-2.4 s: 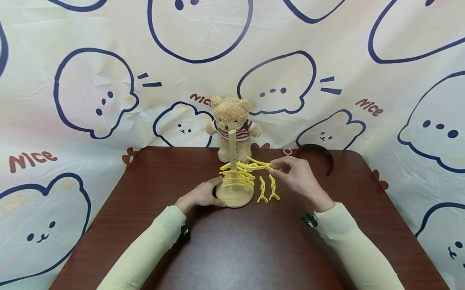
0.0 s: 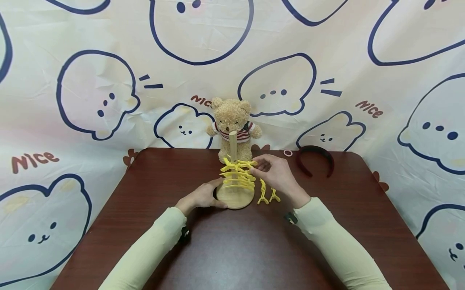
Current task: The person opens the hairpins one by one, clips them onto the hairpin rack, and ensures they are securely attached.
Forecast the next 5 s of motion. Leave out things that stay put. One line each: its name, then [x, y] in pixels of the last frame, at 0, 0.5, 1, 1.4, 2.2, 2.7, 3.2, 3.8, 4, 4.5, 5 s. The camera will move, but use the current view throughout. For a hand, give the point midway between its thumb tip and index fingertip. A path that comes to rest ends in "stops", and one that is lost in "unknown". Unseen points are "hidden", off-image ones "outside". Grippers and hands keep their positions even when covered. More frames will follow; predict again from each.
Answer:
yellow hairpin: [274, 193] [274, 193] [274, 193] [274, 189] [273, 187] [273, 186] [274, 184] [279, 177] [279, 173] [273, 164] [268, 156]
right hand: [247, 167] [255, 168] [266, 183] [268, 193] [271, 196] [275, 197] [278, 196] [284, 183] [284, 179] [280, 170] [276, 165]

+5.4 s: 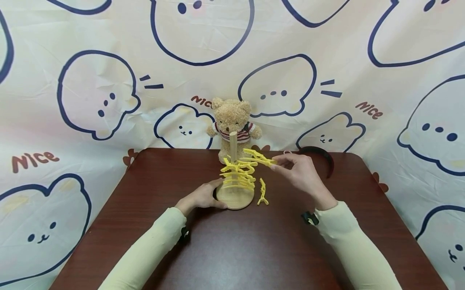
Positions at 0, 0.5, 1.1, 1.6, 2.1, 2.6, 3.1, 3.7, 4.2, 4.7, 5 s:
yellow hairpin: [259, 158] [248, 158] [241, 157] stops
right hand: [267, 165] [255, 164] [249, 163] [247, 162] [247, 161] [248, 162] [258, 172] [259, 192] [257, 202] [264, 198] [266, 197]

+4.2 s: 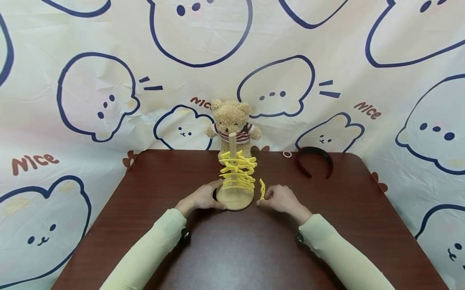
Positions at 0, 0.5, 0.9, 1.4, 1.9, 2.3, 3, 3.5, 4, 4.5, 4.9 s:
yellow hairpin: [262, 190] [263, 187] [264, 187] [266, 186] [270, 180] [274, 166] [270, 152] [263, 150] [251, 151] [243, 151] [241, 152]
right hand: [257, 203] [263, 199] [265, 197] [269, 194] [275, 183] [279, 171] [278, 159] [273, 157] [259, 158] [250, 156] [249, 156]

